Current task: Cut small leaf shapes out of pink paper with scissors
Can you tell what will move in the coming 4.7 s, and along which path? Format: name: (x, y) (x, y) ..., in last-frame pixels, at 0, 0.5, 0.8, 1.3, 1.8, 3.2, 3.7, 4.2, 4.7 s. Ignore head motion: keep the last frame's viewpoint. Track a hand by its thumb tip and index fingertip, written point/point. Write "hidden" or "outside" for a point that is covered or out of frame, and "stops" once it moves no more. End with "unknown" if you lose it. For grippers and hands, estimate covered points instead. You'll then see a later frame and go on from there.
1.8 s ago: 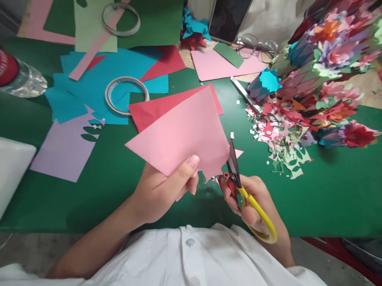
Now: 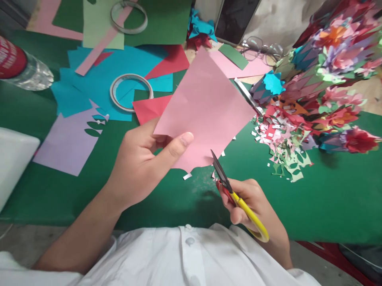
pink paper sheet with jagged cut edge: (204, 110) (219, 120) (211, 118) (229, 108) (228, 120) (233, 126) (232, 125) (232, 128) (236, 133)
left hand: (190, 136)/(192, 141) (198, 129)/(189, 145) (198, 129)/(193, 141) (214, 152)/(218, 174) (212, 158)/(213, 180) (217, 162)/(212, 189) (216, 163)/(211, 188) (210, 164)/(209, 184) (207, 161)/(197, 188)
right hand: (237, 227)/(231, 211) (227, 226)/(231, 213) (232, 218)/(229, 211) (235, 219)/(228, 208) (240, 224)/(219, 204) (245, 226)/(219, 208) (244, 230)/(219, 206) (239, 229)/(221, 202) (237, 229)/(225, 205)

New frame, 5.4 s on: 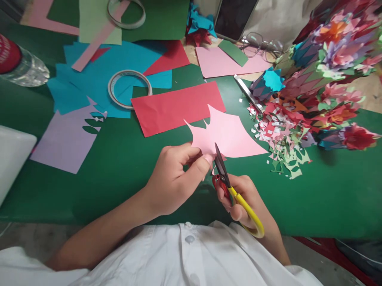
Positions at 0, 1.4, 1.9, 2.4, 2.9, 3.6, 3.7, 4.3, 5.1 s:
pink paper sheet with jagged cut edge: (227, 135) (230, 137) (236, 136) (234, 135) (234, 136) (233, 139) (233, 139) (233, 138) (225, 136)
left hand: (207, 155)/(203, 178) (211, 155)/(204, 182) (212, 158)/(207, 186) (211, 158)/(203, 185) (208, 159)/(202, 184) (206, 158)/(197, 183) (205, 157)/(197, 181) (203, 149)/(201, 175) (208, 147)/(201, 170)
right hand: (237, 220)/(225, 203) (245, 232)/(219, 202) (237, 225)/(217, 200) (239, 227)/(218, 200) (238, 227)/(217, 199) (226, 224)/(223, 202) (225, 222)/(224, 201) (214, 216)/(224, 198) (215, 211)/(223, 199)

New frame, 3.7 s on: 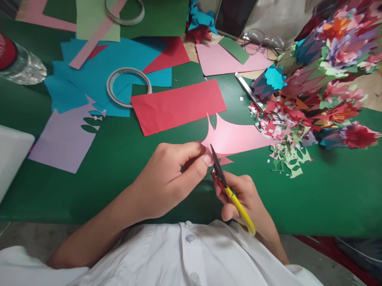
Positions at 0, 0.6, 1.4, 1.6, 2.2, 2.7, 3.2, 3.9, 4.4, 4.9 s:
pink paper sheet with jagged cut edge: (234, 137) (234, 137) (226, 135) (223, 134) (223, 133) (215, 144) (222, 152) (222, 155) (211, 151) (206, 147)
small pink paper leaf: hidden hidden hidden hidden hidden hidden hidden hidden (201, 159) (186, 159)
left hand: (206, 156)/(198, 181) (204, 149)/(202, 174) (209, 146)/(202, 170) (209, 151)/(202, 171) (206, 152)/(202, 174) (206, 149)/(201, 173) (205, 151)/(200, 175) (202, 155)/(185, 180) (199, 155)/(181, 179) (188, 165)/(177, 174)
right hand: (226, 222)/(224, 201) (215, 216)/(225, 197) (216, 211)/(224, 198) (215, 206)/(222, 197) (215, 201)/(224, 199) (229, 218)/(220, 200) (241, 223)/(220, 206) (237, 232)/(225, 206) (214, 206)/(228, 205) (220, 198)/(229, 200)

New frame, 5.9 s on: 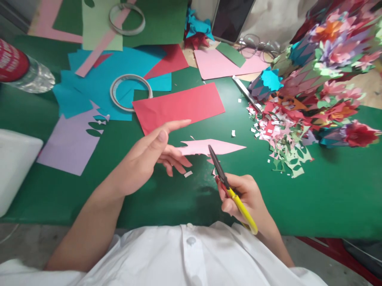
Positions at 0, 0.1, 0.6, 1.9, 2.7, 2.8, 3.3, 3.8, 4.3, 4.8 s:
yellow and red handled scissors: (230, 189) (226, 195) (232, 196) hidden (266, 187) (262, 185) (259, 182) (251, 181) (236, 189) (236, 188)
pink paper sheet with jagged cut edge: (209, 147) (200, 154) (228, 151) (214, 136) (219, 160) (219, 157) (213, 161) (194, 141) (194, 138) (185, 132)
left hand: (170, 128)/(189, 125) (179, 133)/(206, 143) (214, 153)/(234, 158) (220, 149)/(234, 140) (212, 150)/(210, 135) (212, 151)/(200, 120) (214, 158)/(208, 173) (192, 138)/(188, 169) (192, 141)/(191, 180) (185, 135)/(187, 173)
right hand: (220, 208)/(229, 204) (216, 216)/(227, 206) (241, 237)/(224, 207) unknown

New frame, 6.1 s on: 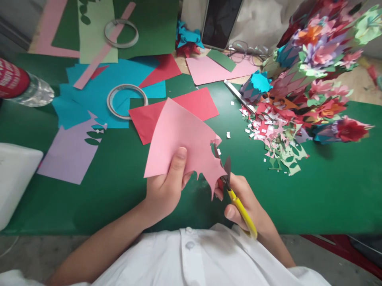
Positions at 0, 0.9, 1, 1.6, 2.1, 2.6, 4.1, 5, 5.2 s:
yellow and red handled scissors: (230, 191) (237, 187) (237, 187) (240, 187) (240, 186) (237, 184) (226, 183) (222, 185) (222, 185)
pink paper sheet with jagged cut edge: (184, 141) (206, 155) (206, 155) (208, 156) (207, 155) (202, 147) (189, 134) (184, 126) (184, 125)
left hand: (188, 147)/(185, 173) (206, 165)/(195, 194) (206, 166)/(195, 195) (208, 167)/(201, 197) (208, 166)/(199, 197) (201, 164)/(185, 196) (182, 146)/(183, 148) (174, 142)/(176, 134) (171, 140)/(173, 131)
right hand: (227, 215)/(220, 198) (233, 204)/(223, 196) (233, 204)/(222, 196) (236, 202)/(213, 189) (237, 200)/(220, 194) (234, 202)/(226, 196) (219, 197)/(219, 198) (213, 194)/(220, 200) (211, 195)/(221, 200)

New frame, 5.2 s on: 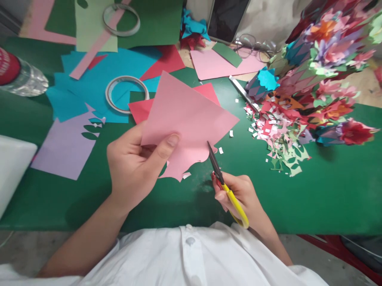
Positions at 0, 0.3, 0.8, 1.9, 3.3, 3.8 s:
pink paper sheet with jagged cut edge: (188, 122) (187, 121) (186, 122) (179, 124) (174, 129) (173, 129)
left hand: (174, 138)/(177, 128) (174, 136)/(176, 127) (173, 137)/(175, 128) (167, 134)/(165, 139) (167, 130)/(164, 139) (166, 130)/(164, 137)
right hand: (214, 196)/(222, 200) (211, 194)/(226, 199) (205, 198)/(225, 198) (208, 222)/(222, 194) (201, 212)/(226, 193) (201, 213)/(227, 193)

